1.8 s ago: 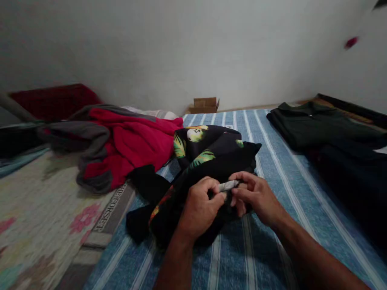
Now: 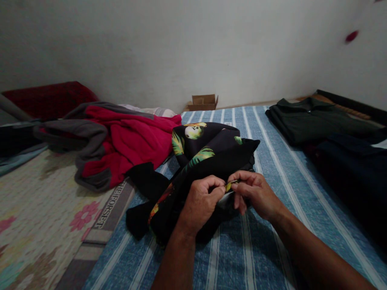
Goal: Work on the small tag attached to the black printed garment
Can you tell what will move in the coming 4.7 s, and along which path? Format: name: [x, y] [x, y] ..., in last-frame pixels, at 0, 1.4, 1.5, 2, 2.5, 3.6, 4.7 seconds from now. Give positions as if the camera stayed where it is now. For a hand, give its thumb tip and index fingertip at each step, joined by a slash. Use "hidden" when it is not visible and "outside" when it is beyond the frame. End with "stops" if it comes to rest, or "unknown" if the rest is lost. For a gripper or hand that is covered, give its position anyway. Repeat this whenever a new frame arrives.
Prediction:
left hand: [224, 188]/[228, 194] [224, 186]/[225, 193] [223, 187]/[225, 193] [223, 186]/[225, 192] [222, 186]/[224, 191] [221, 188]/[226, 194] [224, 188]/[222, 186]
right hand: [230, 186]/[228, 185] [230, 191]/[226, 178] [230, 192]/[226, 178] [229, 191]/[226, 177] [230, 189]/[229, 177] [229, 194]/[234, 195] [227, 193]/[231, 193]

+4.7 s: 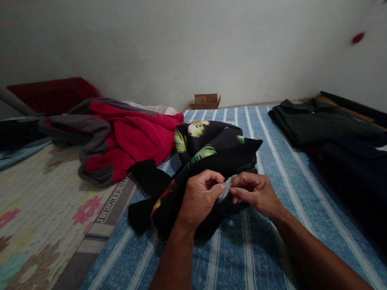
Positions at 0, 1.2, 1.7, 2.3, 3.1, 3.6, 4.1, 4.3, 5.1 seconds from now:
left hand: [226, 186]/[224, 184] [226, 192]/[230, 187] [220, 189]/[227, 197] [224, 196]/[226, 194] [222, 191]/[228, 198] [219, 189]/[225, 196] stops

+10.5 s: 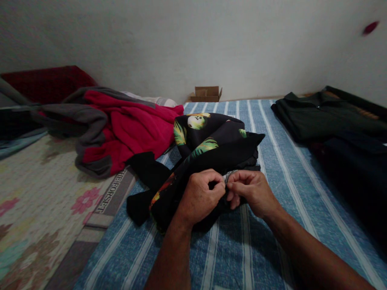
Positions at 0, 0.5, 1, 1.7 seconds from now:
left hand: [221, 183]/[227, 192] [220, 184]/[226, 191] [220, 183]/[225, 190] [225, 184]/[223, 181]
right hand: [225, 185]/[228, 189] [225, 185]/[228, 189] [226, 185]/[229, 188] [227, 181]/[227, 176]

